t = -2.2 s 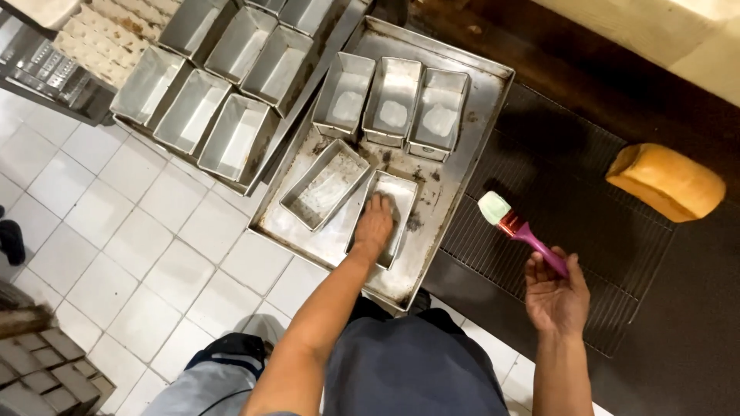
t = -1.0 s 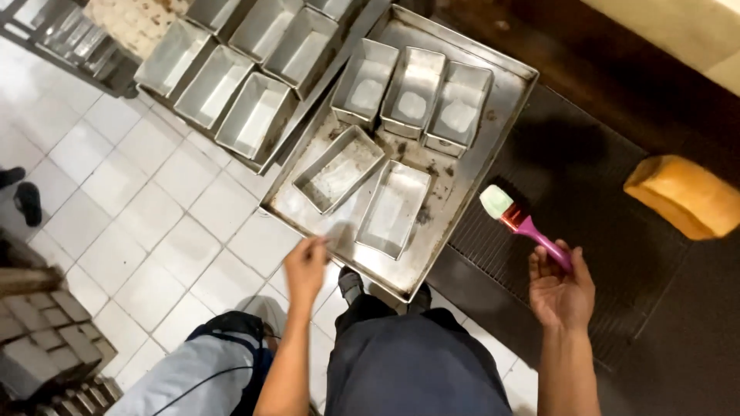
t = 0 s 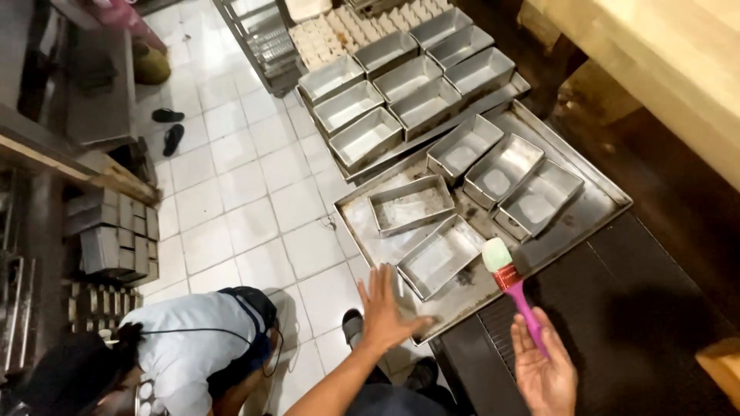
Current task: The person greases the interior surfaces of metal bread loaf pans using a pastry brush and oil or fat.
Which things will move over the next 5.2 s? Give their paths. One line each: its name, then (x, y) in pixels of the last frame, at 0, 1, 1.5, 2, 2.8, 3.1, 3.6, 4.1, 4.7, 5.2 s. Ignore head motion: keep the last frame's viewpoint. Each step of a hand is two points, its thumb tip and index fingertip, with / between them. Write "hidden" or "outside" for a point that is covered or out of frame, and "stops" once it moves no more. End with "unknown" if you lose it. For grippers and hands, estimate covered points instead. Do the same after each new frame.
pastry brush with pink handle: (515, 291) (463, 322) (363, 328) (404, 267) (456, 261) (435, 280) (433, 313) (410, 336) (370, 337) (406, 323)
metal loaf pan: (442, 257) (422, 294) (386, 296) (376, 287) (392, 288) (385, 286) (384, 299) (409, 305) (417, 383) (404, 385)
left hand: (426, 317)/(386, 265) (408, 336)/(363, 274) (363, 355)/(320, 304) (355, 348)/(320, 301) (368, 342)/(347, 283) (368, 343)/(345, 282) (340, 358)/(336, 318) (354, 362)/(351, 328) (345, 382)/(356, 248) (330, 367)/(356, 260)
right hand: (551, 328)/(538, 310) (482, 344)/(481, 341) (373, 337)/(366, 321) (421, 276)/(428, 279) (458, 280)/(469, 273) (443, 290)/(454, 287) (451, 323)/(457, 306) (431, 362)/(428, 336) (397, 358)/(385, 327) (421, 357)/(407, 325)

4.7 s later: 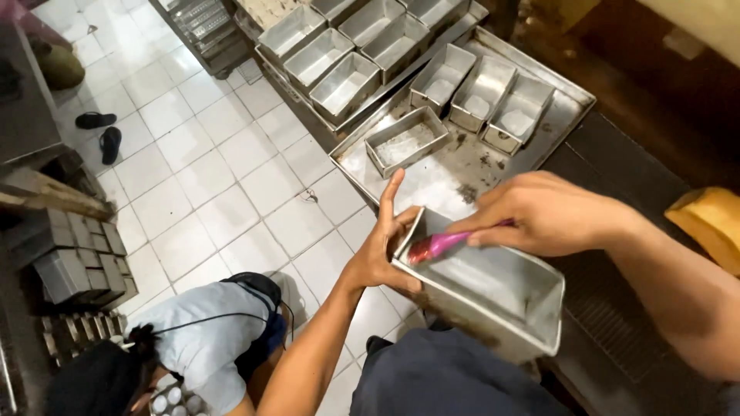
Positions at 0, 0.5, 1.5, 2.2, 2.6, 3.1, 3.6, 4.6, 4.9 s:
pastry brush with pink handle: (443, 242) (472, 223) (423, 219) (411, 211) (493, 182) (558, 189) (528, 218) (443, 138) (466, 124)
metal loaf pan: (476, 287) (461, 294) (437, 248) (429, 238) (435, 222) (446, 219) stops
metal loaf pan: (407, 141) (407, 141) (407, 141) (407, 141) (407, 141) (407, 141) (407, 141) (420, 134) (427, 123)
left hand: (423, 292)/(396, 173) (402, 285)/(391, 190) (429, 287)/(346, 195) (430, 281)/(357, 183) (440, 258)/(380, 167) (460, 259)/(430, 195) (381, 186)/(350, 142) (405, 172)/(390, 101) (405, 166)/(394, 87)
right hand: (479, 249)/(453, 231) (497, 246)/(470, 227) (448, 226)/(437, 212) (441, 215)/(426, 201) (509, 184)/(505, 180) (575, 203)/(570, 193) (543, 237)/(538, 228) (451, 157)/(442, 153) (474, 146)/(464, 139)

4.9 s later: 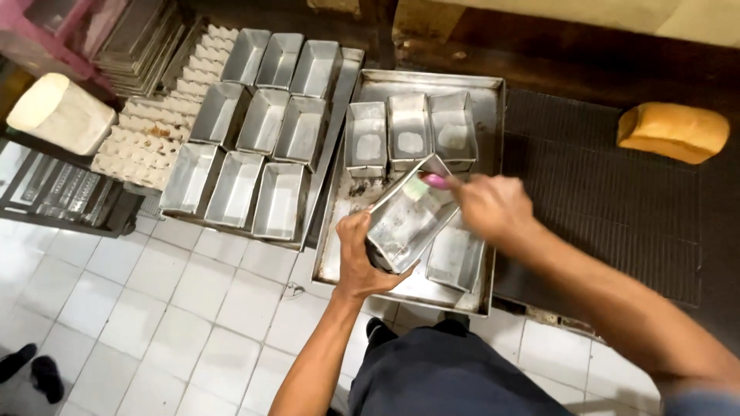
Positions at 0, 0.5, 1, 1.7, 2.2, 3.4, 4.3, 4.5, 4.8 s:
pastry brush with pink handle: (435, 181) (433, 222) (469, 171) (478, 184) (508, 220) (465, 249) (450, 227) (457, 241) (483, 209)
metal loaf pan: (410, 215) (430, 214) (440, 211) (433, 213) (441, 217) (460, 228) (485, 296) (471, 276) (440, 253)
left hand: (413, 261)/(366, 213) (421, 261)/(417, 225) (432, 262)/(408, 200) (417, 262)/(408, 205) (399, 271)/(422, 245) (428, 277)/(412, 196) (417, 289)/(409, 184) (424, 280)/(386, 179) (427, 276)/(349, 184)
right hand: (458, 201)/(439, 193) (460, 230)/(465, 236) (492, 186)/(482, 174) (508, 190)/(496, 179) (530, 228)/(509, 214) (496, 265)/(478, 243) (478, 241)/(464, 231) (483, 237)/(468, 220) (486, 218)/(483, 207)

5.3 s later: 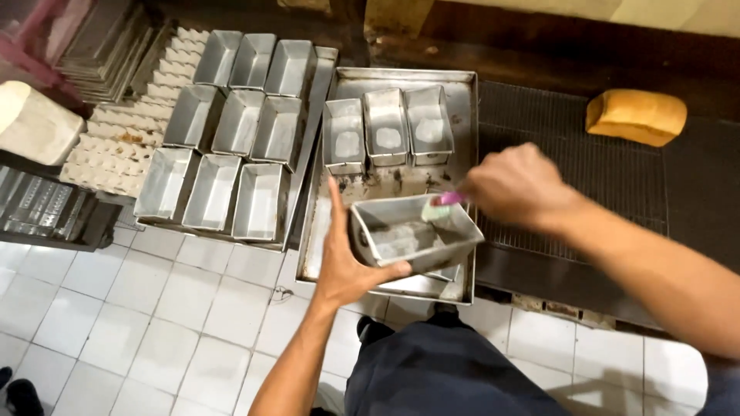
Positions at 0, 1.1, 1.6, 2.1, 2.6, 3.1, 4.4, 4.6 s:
pastry brush with pink handle: (452, 199) (455, 191) (495, 216) (550, 244) (539, 224) (466, 175) (475, 137) (496, 136)
metal loaf pan: (414, 235) (332, 205) (348, 214) stops
metal loaf pan: (345, 135) (345, 135) (345, 135) (345, 135) (321, 125) (384, 170) (437, 170) (433, 174)
left hand: (413, 268)/(325, 179) (375, 260)/(308, 231) (343, 192)/(334, 178) (365, 163)/(320, 150) (340, 146)/(305, 140) (381, 212)/(347, 184) (437, 231)/(421, 188) (429, 228)/(417, 174)
right hand: (465, 199)/(463, 195) (476, 199)/(468, 193) (516, 232)/(511, 224) (567, 263)/(564, 258) (560, 240)/(555, 233) (488, 191)/(487, 174) (493, 157)/(485, 147) (520, 145)/(519, 155)

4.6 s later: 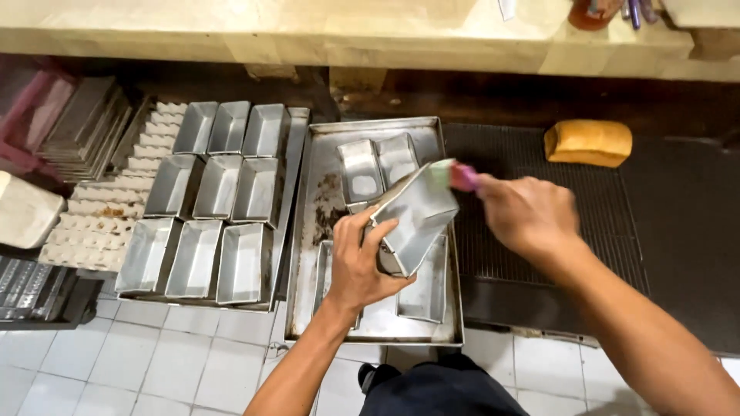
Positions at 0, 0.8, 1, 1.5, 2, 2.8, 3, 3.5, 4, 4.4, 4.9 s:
pastry brush with pink handle: (465, 178) (489, 236) (457, 255) (475, 271) (438, 263) (461, 239) (411, 241) (431, 263) (450, 239) (527, 229) (579, 266)
metal loaf pan: (410, 220) (418, 233) (425, 230) (445, 238) (469, 312) (424, 271) (436, 277) (421, 281) (407, 273) (316, 197) (318, 190)
left hand: (413, 271)/(394, 223) (394, 280)/(392, 264) (397, 276)/(401, 271) (419, 295)/(398, 242) (406, 308)/(390, 204) (407, 295)/(343, 217) (410, 293)/(351, 216) (417, 313)/(351, 231) (408, 314)/(344, 230) (341, 220)/(284, 193) (365, 197)/(322, 179)
right hand: (488, 186)/(489, 193) (521, 238)/(507, 232) (508, 272)/(480, 249) (510, 287)/(479, 267) (483, 264)/(456, 252) (470, 248)/(462, 236) (438, 246)/(431, 233) (448, 257)/(445, 255) (464, 241)/(463, 233) (548, 248)/(544, 232) (599, 290)/(598, 280)

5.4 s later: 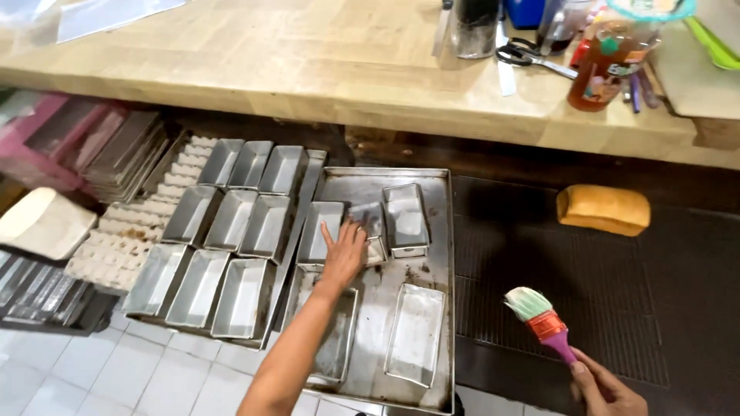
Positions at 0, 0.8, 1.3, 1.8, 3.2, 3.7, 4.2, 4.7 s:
pastry brush with pink handle: (555, 337) (426, 317) (386, 311) (381, 321) (433, 305) (441, 338) (453, 352) (405, 388)
metal loaf pan: (367, 231) (339, 296) (371, 324) (375, 330) (383, 334) (386, 337) (395, 332) (403, 345)
left hand: (362, 244)/(361, 236) (338, 344)/(308, 323) (365, 368)/(332, 316) (367, 373)/(334, 320) (372, 380)/(366, 324) (363, 373)/(363, 383) (370, 399)/(359, 408) (372, 403)/(343, 358)
right hand: (578, 365)/(577, 356) (446, 336)/(443, 321) (404, 334)/(403, 328) (413, 331)/(388, 313) (446, 320)/(447, 305) (479, 355)/(455, 330) (478, 394)/(452, 357) (452, 412)/(430, 380)

